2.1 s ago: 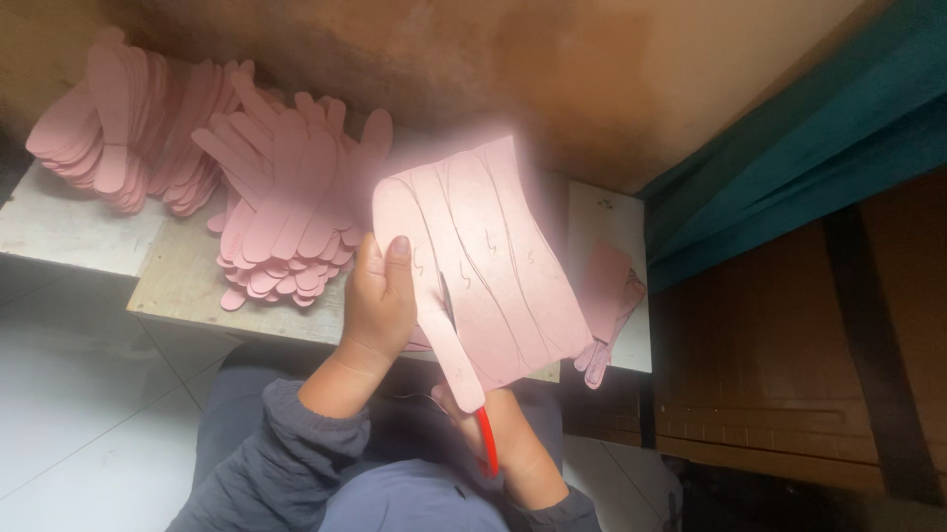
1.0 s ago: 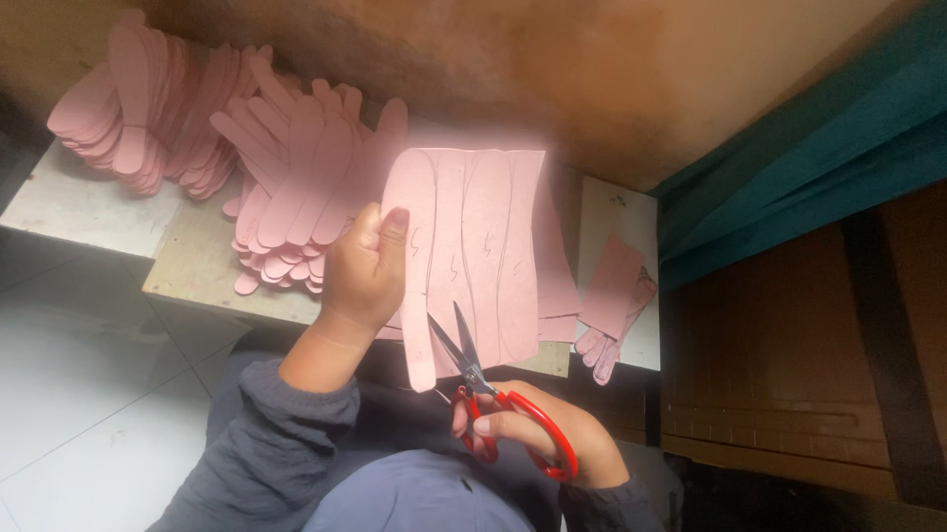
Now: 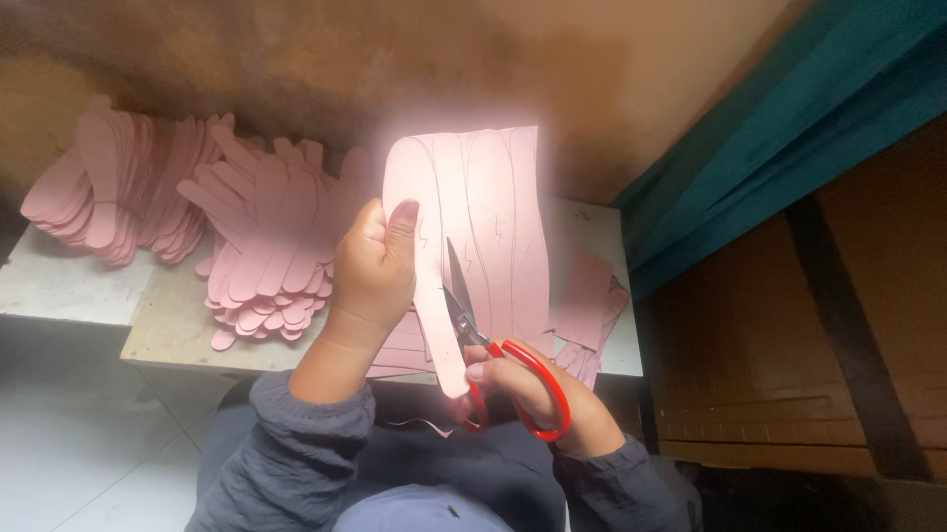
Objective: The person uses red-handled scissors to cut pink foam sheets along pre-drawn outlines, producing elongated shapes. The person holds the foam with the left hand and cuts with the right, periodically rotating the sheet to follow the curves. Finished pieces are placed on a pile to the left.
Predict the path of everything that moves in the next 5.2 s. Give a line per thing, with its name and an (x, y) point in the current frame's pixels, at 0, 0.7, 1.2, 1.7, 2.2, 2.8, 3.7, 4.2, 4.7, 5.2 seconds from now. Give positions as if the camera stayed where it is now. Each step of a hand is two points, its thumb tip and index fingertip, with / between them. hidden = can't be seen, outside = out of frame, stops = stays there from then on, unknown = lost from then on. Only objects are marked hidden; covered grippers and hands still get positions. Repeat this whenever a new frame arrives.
red-handled scissors: (475, 341) (489, 354) (478, 361) (471, 361) (468, 362) (473, 358) (459, 378) (455, 374) (464, 370) (462, 360)
pink foam sheet with drawn outlines: (471, 248) (466, 243) (465, 249) (464, 246) (462, 251) (468, 244) (445, 270) (442, 272) (450, 272) (455, 270)
left hand: (414, 205)/(397, 239) (419, 259)/(421, 272) (414, 268)/(421, 282) (406, 268)/(416, 283) (403, 266)/(414, 283) (409, 270)/(419, 285) (385, 250)/(386, 255) (383, 250)/(383, 263) (393, 253)/(393, 254) (397, 255)/(407, 244)
right hand: (479, 367)/(457, 386) (460, 354)/(448, 372) (443, 372)/(427, 372) (444, 359)/(417, 353) (440, 365)/(433, 380) (442, 361)/(433, 371) (423, 388)/(431, 406) (425, 387)/(431, 407) (431, 378)/(438, 394) (428, 377)/(426, 380)

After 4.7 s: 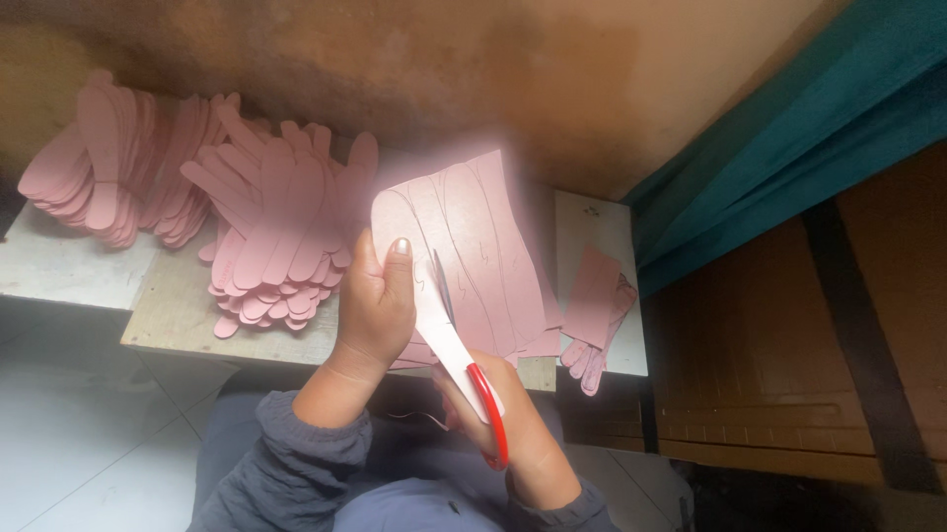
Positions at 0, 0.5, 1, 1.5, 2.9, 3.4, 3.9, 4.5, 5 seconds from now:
red-handled scissors: (469, 365) (467, 355) (453, 357) (451, 362) (466, 355) (468, 354) (482, 345) (482, 343) (474, 349)
pink foam sheet with drawn outlines: (459, 266) (464, 264) (465, 260) (463, 268) (480, 277) (480, 281) (503, 295) (498, 292) (506, 309)
left hand: (401, 245)/(401, 246) (405, 247)/(415, 235) (399, 238)/(407, 230) (403, 250)/(414, 239) (431, 270)/(433, 248) (429, 269)/(434, 253) (455, 281)/(462, 272) (455, 278)/(461, 270) (452, 269)/(448, 274)
right hand: (436, 372)/(442, 388) (433, 372)/(430, 374) (427, 391)/(423, 382) (432, 391)/(421, 374) (445, 373)/(443, 380) (445, 370)/(434, 374) (458, 354)/(450, 365) (460, 353)/(450, 363) (446, 361)/(444, 357)

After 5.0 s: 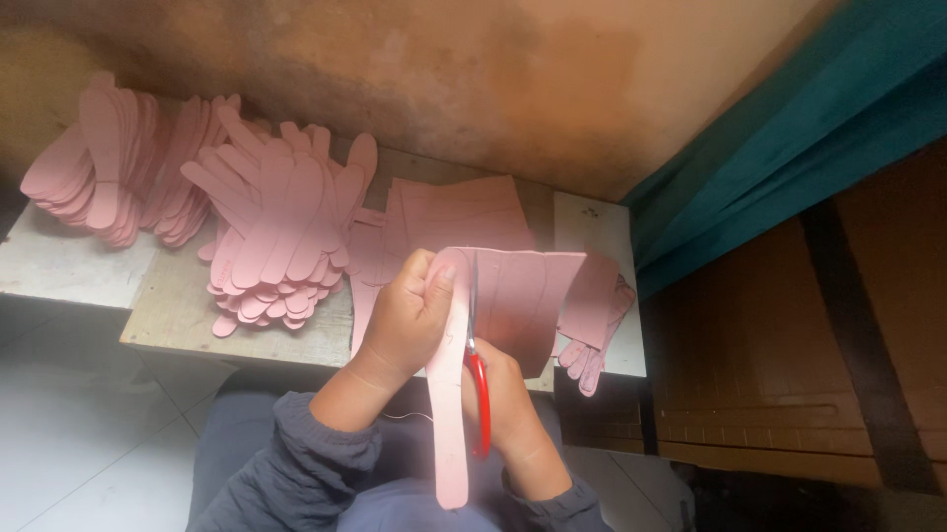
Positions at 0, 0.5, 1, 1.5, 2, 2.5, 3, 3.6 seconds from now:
red-handled scissors: (472, 349) (477, 350) (480, 352) (483, 350) (488, 346) (494, 350) (497, 330) (503, 332)
left hand: (449, 269)/(446, 274) (454, 275)/(448, 282) (452, 276)/(446, 286) (455, 282)/(445, 296) (462, 287)/(455, 302) (464, 290)/(456, 305) (467, 281)/(453, 300) (466, 286)/(476, 284)
right hand: (444, 361)/(442, 357) (451, 357)/(448, 362) (462, 359)/(453, 363) (463, 358)/(458, 368) (472, 356)/(465, 367) (474, 359)/(478, 372) (483, 344)/(485, 357) (485, 344)/(494, 357)

